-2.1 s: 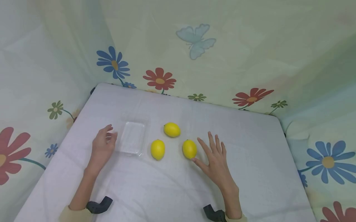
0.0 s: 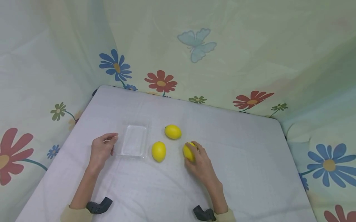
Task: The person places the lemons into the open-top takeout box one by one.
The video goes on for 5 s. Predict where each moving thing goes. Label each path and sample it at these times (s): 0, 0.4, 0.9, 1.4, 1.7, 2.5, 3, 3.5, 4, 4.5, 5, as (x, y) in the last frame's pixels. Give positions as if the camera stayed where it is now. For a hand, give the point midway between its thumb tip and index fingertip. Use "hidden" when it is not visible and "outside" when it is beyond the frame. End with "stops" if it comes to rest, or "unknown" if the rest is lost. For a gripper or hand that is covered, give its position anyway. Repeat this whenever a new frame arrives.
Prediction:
yellow lemon: (190, 151) (189, 150) (171, 147) (137, 145) (130, 146) (131, 149) stops
yellow lemon: (159, 152) (159, 152) (159, 152) (159, 152) (159, 152) (159, 152) (159, 152) (159, 152) (158, 152) (161, 150) (155, 142)
right hand: (194, 152) (193, 151) (175, 149) (140, 148) (132, 147) (136, 149) (152, 147) (162, 152) (163, 152) (166, 150) (160, 143)

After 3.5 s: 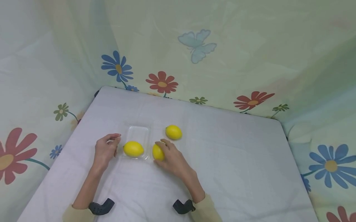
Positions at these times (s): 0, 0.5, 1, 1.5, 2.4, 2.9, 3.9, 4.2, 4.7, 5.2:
yellow lemon: (159, 152) (159, 152) (161, 150) (156, 142) (138, 134) (140, 135) (142, 137) stops
right hand: (163, 152) (164, 152) (167, 151) (160, 143) (144, 137) (145, 138) (177, 135) (177, 133) (178, 132) (173, 130)

